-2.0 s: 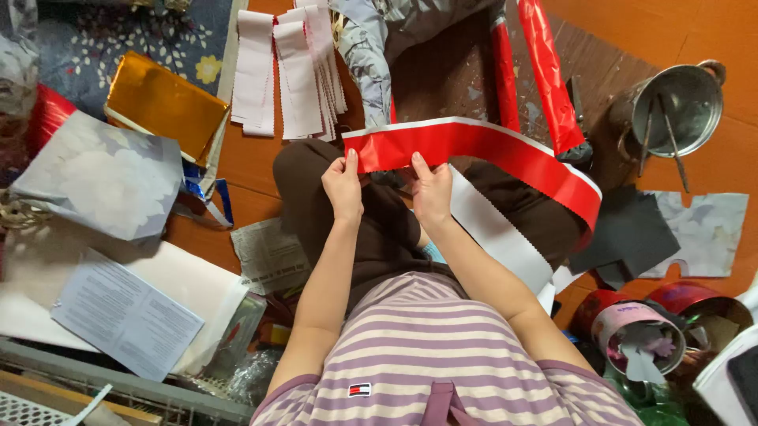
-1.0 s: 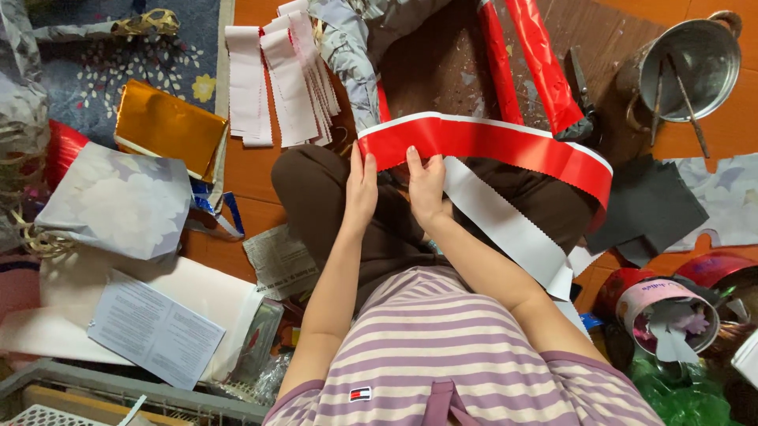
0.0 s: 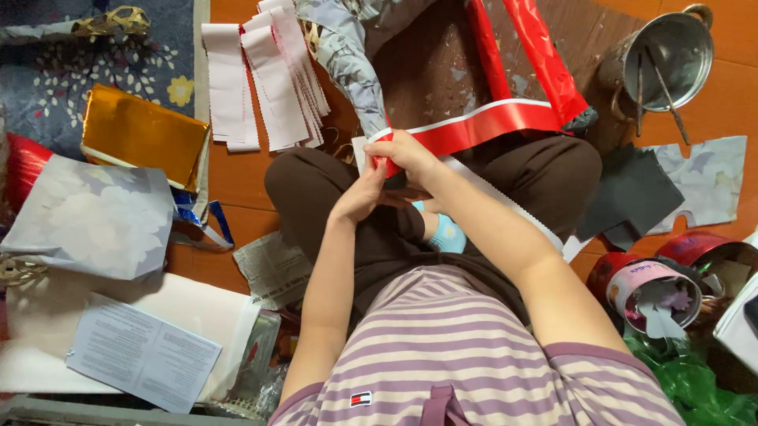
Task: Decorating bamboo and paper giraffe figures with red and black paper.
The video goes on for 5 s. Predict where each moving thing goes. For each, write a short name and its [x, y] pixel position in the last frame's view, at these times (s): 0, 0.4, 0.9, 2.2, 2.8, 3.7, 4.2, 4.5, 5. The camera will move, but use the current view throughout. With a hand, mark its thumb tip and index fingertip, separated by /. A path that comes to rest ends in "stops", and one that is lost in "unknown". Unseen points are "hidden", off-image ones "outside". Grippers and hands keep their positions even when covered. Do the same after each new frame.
bamboo and paper giraffe figure with red legs: [385, 24] [383, 16] outside [369, 1] [363, 1] stops
long red paper strip with white back: [468, 128] [398, 139] [427, 81] [287, 109] [395, 121] [325, 139] [390, 73] [388, 84] [343, 121]
left hand: [390, 163]/[389, 142] [335, 155]/[274, 144] [436, 132]/[414, 93] [286, 106]/[236, 98] [368, 142]/[361, 125] [337, 142]/[289, 131] [377, 112]/[338, 76] [360, 119]/[328, 102] [365, 129]/[334, 104]
right hand: [367, 148]/[367, 153] [365, 142]/[363, 135] [428, 129]/[403, 119] [346, 135]/[346, 123] [376, 122]/[371, 117] [339, 124]/[338, 128] [371, 107]/[365, 104] [377, 104]/[379, 116] [341, 81]/[335, 101]

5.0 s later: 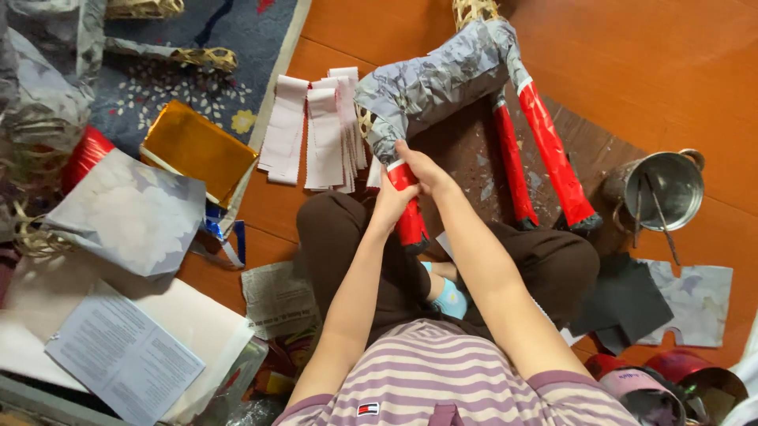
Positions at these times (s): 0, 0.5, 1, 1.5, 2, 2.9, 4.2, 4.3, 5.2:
bamboo and paper giraffe figure with red legs: [436, 85] [439, 86] [440, 86] [422, 116] [390, 95] [304, 108] [368, 121] stops
long red paper strip with white back: [397, 175] [366, 127] [378, 146] [377, 162] [362, 79] [364, 104] [352, 95] stops
white-backed red paper strip with serrated edge: [545, 317] [545, 317] [545, 317] [545, 317] [545, 317] [545, 317] [492, 310] [474, 290] [495, 317]
left hand: [420, 185]/[394, 160] [406, 151]/[374, 128] [378, 139]/[380, 111] [383, 131]/[373, 117] [390, 190]/[381, 164] [286, 205]/[316, 191] [423, 242]/[424, 239] [395, 223]/[393, 222] [461, 289]/[473, 259]
right hand: [402, 143]/[390, 158] [407, 152]/[382, 159] [409, 154]/[387, 172] [401, 181]/[385, 191] [405, 163]/[390, 163] [383, 202]/[383, 162] [441, 251]/[454, 220] [453, 266]/[460, 237] [464, 283]/[463, 266]

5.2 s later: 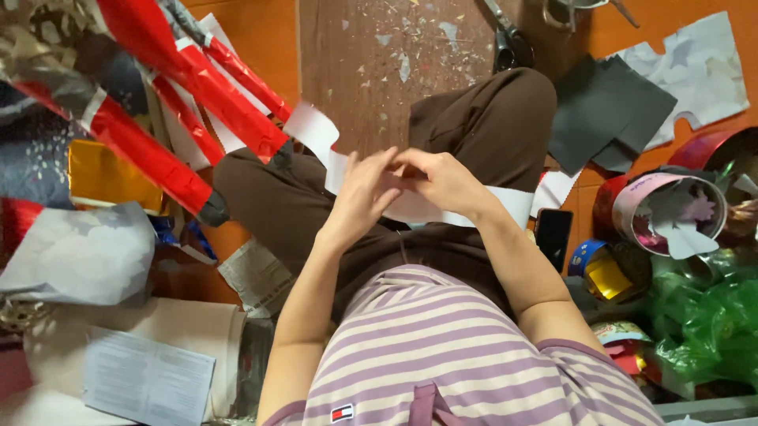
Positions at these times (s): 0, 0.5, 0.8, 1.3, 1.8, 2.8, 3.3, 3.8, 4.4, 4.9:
white-backed red paper strip with serrated edge: [415, 207] [428, 211] [426, 197] [387, 171] [368, 164] [363, 71] [348, 83] [330, 82] [338, 87] [342, 85]
white-backed red paper strip with serrated edge: hidden hidden [368, 195] [364, 146] [372, 118] [387, 69] [363, 61] stops
wooden glue stick: [572, 17] [572, 17] [572, 17] [572, 17] [572, 17] outside [534, 26] [301, 21] [326, 8] [356, 36]
left hand: [398, 192]/[395, 153] [394, 182]/[393, 172] [376, 189]/[376, 184] [384, 149]/[399, 154] [378, 144]/[366, 111] [367, 138]/[356, 132] [364, 132]/[359, 130] [367, 145]/[369, 142] [363, 151]/[364, 152] [361, 152]/[363, 153]
right hand: [398, 183]/[391, 166] [404, 167]/[406, 176] [414, 158]/[418, 162] [316, 292]/[327, 268] [393, 145]/[388, 142] [597, 42]/[588, 34] [547, 74]/[536, 60] [363, 53]/[349, 41] [384, 43]/[374, 29] [400, 83]/[392, 63]

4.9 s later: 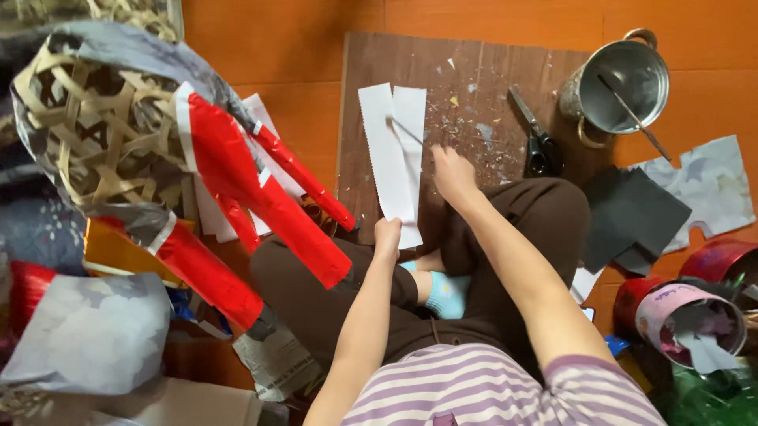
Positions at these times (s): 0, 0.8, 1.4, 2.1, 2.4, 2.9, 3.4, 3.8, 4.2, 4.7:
white-backed red paper strip with serrated edge: [388, 166] [375, 167] [380, 166] [385, 154] [362, 154] [367, 178] [372, 180] [382, 206] [273, 346] [301, 288]
wooden glue stick: [410, 134] [634, 107] [570, 130] [443, 248] [458, 261] hidden hidden hidden hidden hidden
left hand: [399, 220]/[400, 221] [389, 220]/[390, 213] [394, 220]/[395, 209] [396, 205]/[403, 200] [371, 206]/[382, 200] [368, 212]/[380, 205] [374, 213]/[378, 197] [398, 238]/[400, 204] [298, 321]/[301, 296] [283, 300]/[268, 283]
right hand: [441, 165]/[434, 148] [623, 120]/[622, 120] [560, 169]/[549, 163] [466, 272]/[453, 252] [440, 287]/[437, 271] [499, 207]/[508, 189] [443, 186]/[446, 187] [400, 275]/[402, 268] [378, 364]/[371, 358] [330, 304]/[337, 299]

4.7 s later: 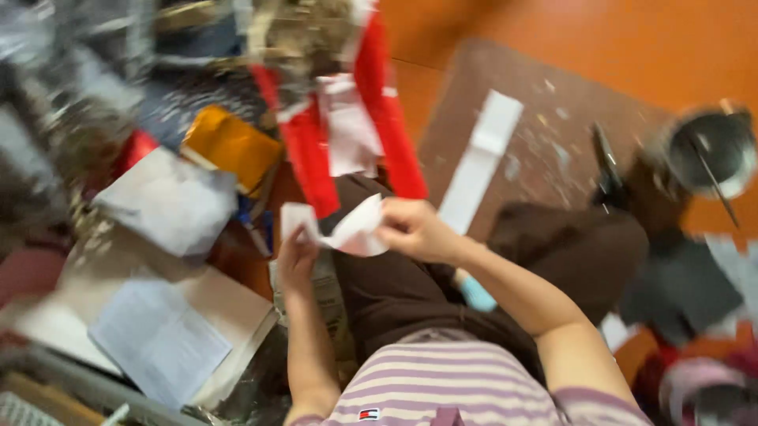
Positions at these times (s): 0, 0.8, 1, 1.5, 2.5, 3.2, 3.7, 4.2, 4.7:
bamboo and paper giraffe figure with red legs: [320, 53] [320, 53] [320, 53] [320, 53] [320, 53] [320, 53] [324, 26] stops
white-backed red paper strip with serrated edge: [341, 231] [373, 245] [369, 183] [317, 68] [336, 77] [306, 66] [272, 59] [287, 70] [285, 79]
left hand: [309, 247]/[302, 227] [329, 233]/[327, 222] [316, 185]/[310, 169] [219, 104]/[219, 99] [301, 88]/[297, 68] [314, 100]/[299, 77] [248, 65]/[252, 53] [255, 65]/[241, 54] [261, 66]/[255, 54]
right hand: [380, 233]/[388, 232] [418, 250]/[412, 261] [415, 181]/[411, 188] [363, 28]/[352, 35] [366, 61]/[355, 63] [302, 60]/[300, 75] [326, 76]/[313, 54] [307, 73]/[302, 63] [304, 82]/[296, 75]

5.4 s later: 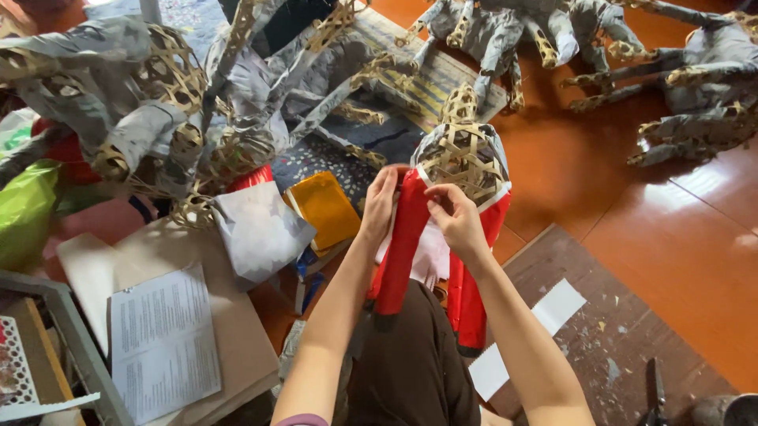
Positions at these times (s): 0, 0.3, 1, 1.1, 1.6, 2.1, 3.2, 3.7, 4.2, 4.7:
bamboo and paper giraffe figure with red legs: [456, 178] [447, 155] stops
white-backed red paper strip with serrated edge: [412, 199] [413, 171] stops
wooden glue stick: hidden hidden hidden hidden [695, 422] [693, 400] [557, 312] [544, 318] [493, 318] [479, 315]
left hand: [391, 170]/[408, 170] [328, 220]/[337, 216] [482, 351]/[482, 351] [477, 349]/[476, 348] [475, 352]/[471, 325] [475, 358]/[470, 331] [474, 347]/[490, 330] [511, 324]/[515, 315] [480, 276]/[481, 268] [460, 272]/[462, 268]
right hand: [430, 203]/[428, 196] [442, 253]/[444, 228] [524, 371]/[533, 361] [591, 380]/[597, 378] outside outside/[663, 418] [557, 349]/[564, 331] [540, 368]/[538, 357] [505, 372]/[503, 359] [491, 369]/[487, 355]

